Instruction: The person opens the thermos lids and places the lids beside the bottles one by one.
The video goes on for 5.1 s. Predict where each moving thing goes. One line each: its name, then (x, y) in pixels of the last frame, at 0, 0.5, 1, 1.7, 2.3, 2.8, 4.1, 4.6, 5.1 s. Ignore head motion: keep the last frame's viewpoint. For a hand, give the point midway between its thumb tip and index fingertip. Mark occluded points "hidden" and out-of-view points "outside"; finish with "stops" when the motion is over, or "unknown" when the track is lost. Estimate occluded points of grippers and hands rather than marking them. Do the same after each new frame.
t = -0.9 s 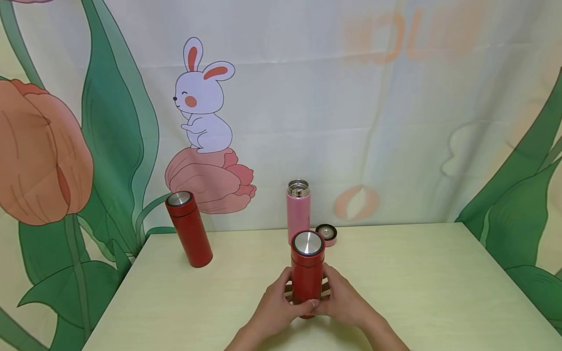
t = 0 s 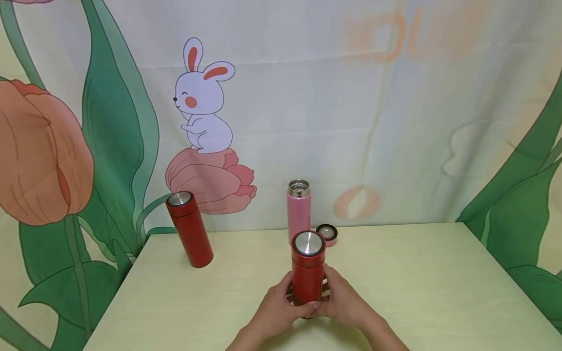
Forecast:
right hand: (296, 279) (296, 278) (301, 279) (305, 263) (301, 251) (297, 243) (288, 241) stops

